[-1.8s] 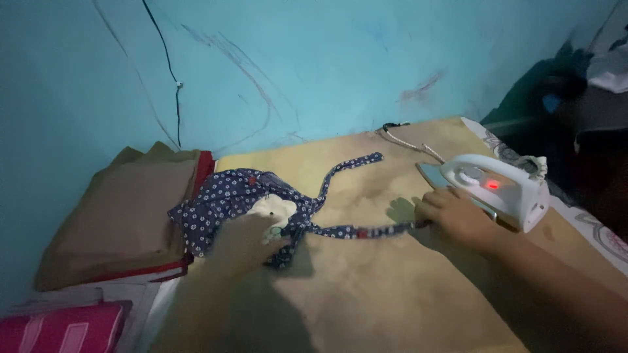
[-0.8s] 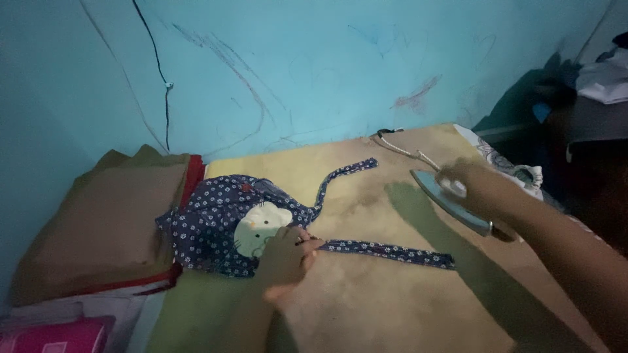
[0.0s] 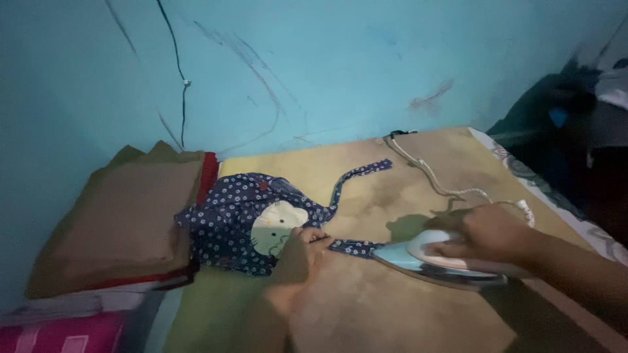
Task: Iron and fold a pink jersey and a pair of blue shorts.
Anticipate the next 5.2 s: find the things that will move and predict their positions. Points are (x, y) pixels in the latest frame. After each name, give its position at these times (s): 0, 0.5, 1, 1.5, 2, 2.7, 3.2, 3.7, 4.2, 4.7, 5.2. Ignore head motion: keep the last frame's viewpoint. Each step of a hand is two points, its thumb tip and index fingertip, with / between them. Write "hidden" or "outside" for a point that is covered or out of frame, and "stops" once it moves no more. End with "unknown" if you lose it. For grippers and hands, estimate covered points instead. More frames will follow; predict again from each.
navy floral overall shorts: (255, 224) (248, 221) (248, 223) (242, 224) (262, 223) (231, 246) (236, 250) (250, 247) (252, 248) (248, 252) (242, 254)
white and blue clothes iron: (449, 259) (380, 247) (395, 253) (389, 245) (453, 235) (497, 193) (497, 193) (486, 192) (428, 205) (384, 209) (392, 206)
left hand: (324, 249)/(330, 240) (306, 247)/(301, 228) (301, 243)/(298, 234) (297, 245)/(294, 239) (322, 214)/(318, 202) (295, 248)/(286, 237) (309, 244)/(291, 227) (327, 235)/(319, 224) (330, 243)/(323, 232) (324, 235)/(310, 226) (297, 228)/(303, 230)
right hand: (430, 252)/(427, 229) (360, 234)/(361, 214) (378, 247)/(375, 224) (369, 233)/(371, 209) (435, 218)/(440, 202) (388, 183)/(379, 169) (422, 179)/(414, 170) (470, 173)/(478, 159) (411, 198)/(421, 186) (367, 213)/(379, 197) (372, 209)/(384, 196)

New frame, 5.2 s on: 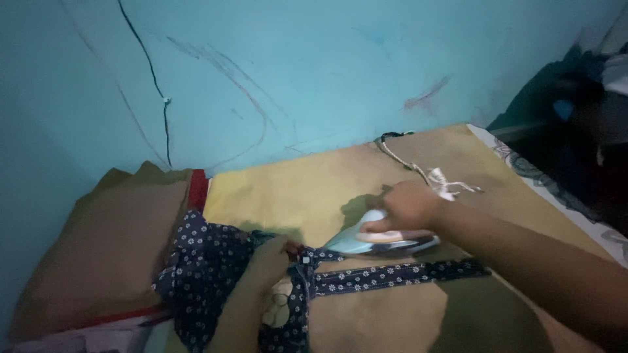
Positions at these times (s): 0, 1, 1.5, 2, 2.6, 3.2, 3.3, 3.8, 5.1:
navy floral overall shorts: (231, 282) (244, 292) (310, 264) (341, 243) (340, 214) (333, 237) (333, 238) (342, 217) (388, 208)
white and blue clothes iron: (385, 235) (562, 220) (554, 218) stops
left hand: (289, 250)/(297, 251) (308, 271)/(299, 255) (333, 194)/(327, 185) (293, 131)/(286, 131) (267, 143)/(275, 121) (282, 161)/(300, 157) (277, 154)/(290, 147) (277, 137)/(280, 96) (282, 178)/(268, 151)
right hand: (367, 231)/(380, 214) (497, 210)/(492, 188) (358, 274)/(349, 269) (385, 174)/(357, 169) (398, 159)/(378, 141) (384, 160)/(360, 125) (396, 161)/(367, 144) (381, 171)/(362, 139) (344, 116)/(325, 86)

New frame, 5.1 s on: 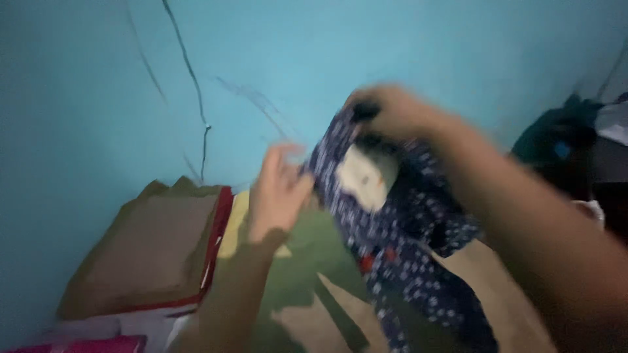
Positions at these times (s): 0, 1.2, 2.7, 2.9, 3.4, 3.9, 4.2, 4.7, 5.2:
navy floral overall shorts: (392, 211) (351, 270) (353, 266) (351, 267) (350, 266) (351, 272) (349, 273) (347, 277) (345, 281)
left hand: (310, 181)/(301, 160) (268, 287)/(276, 277) (269, 290)/(273, 291) (286, 303)/(281, 305) (331, 296)/(324, 266) (275, 252)/(265, 245) (270, 259)/(263, 256) (258, 260)/(263, 254) (329, 268)/(318, 247)
right hand: (360, 137)/(347, 114) outside/(345, 333) (445, 272)/(445, 258) (430, 264)/(430, 247) (375, 297)/(370, 258) (387, 206)/(391, 195) (384, 216)/(388, 210) (417, 248)/(412, 251) (353, 270)/(354, 239)

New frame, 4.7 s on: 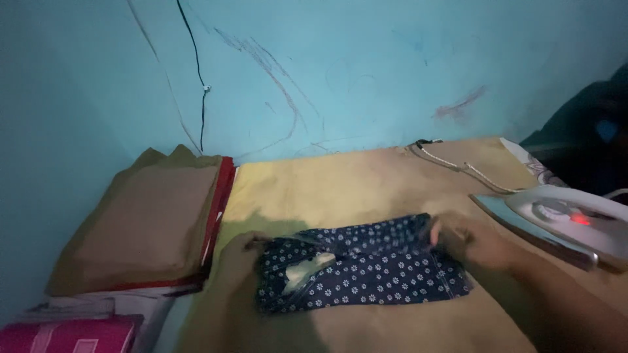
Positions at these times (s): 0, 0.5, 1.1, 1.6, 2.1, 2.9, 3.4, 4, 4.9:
navy floral overall shorts: (358, 267) (357, 274) (373, 272) (395, 274) (395, 270) (401, 274) (394, 284) (400, 286) (153, 306)
left hand: (261, 244)/(266, 237) (340, 257)/(327, 233) (275, 262)/(260, 262) (363, 226)/(355, 213) (371, 252)/(348, 223) (427, 292)/(401, 254) (396, 274)/(371, 244) (367, 258)/(357, 250) (102, 301)/(111, 279)
right hand: (439, 239)/(433, 241) (367, 260)/(367, 226) (326, 261)/(341, 224) (372, 247)/(348, 242) (422, 240)/(378, 242) (399, 223)/(395, 201) (394, 238)/(396, 215) (438, 272)/(463, 269) (211, 271)/(250, 236)

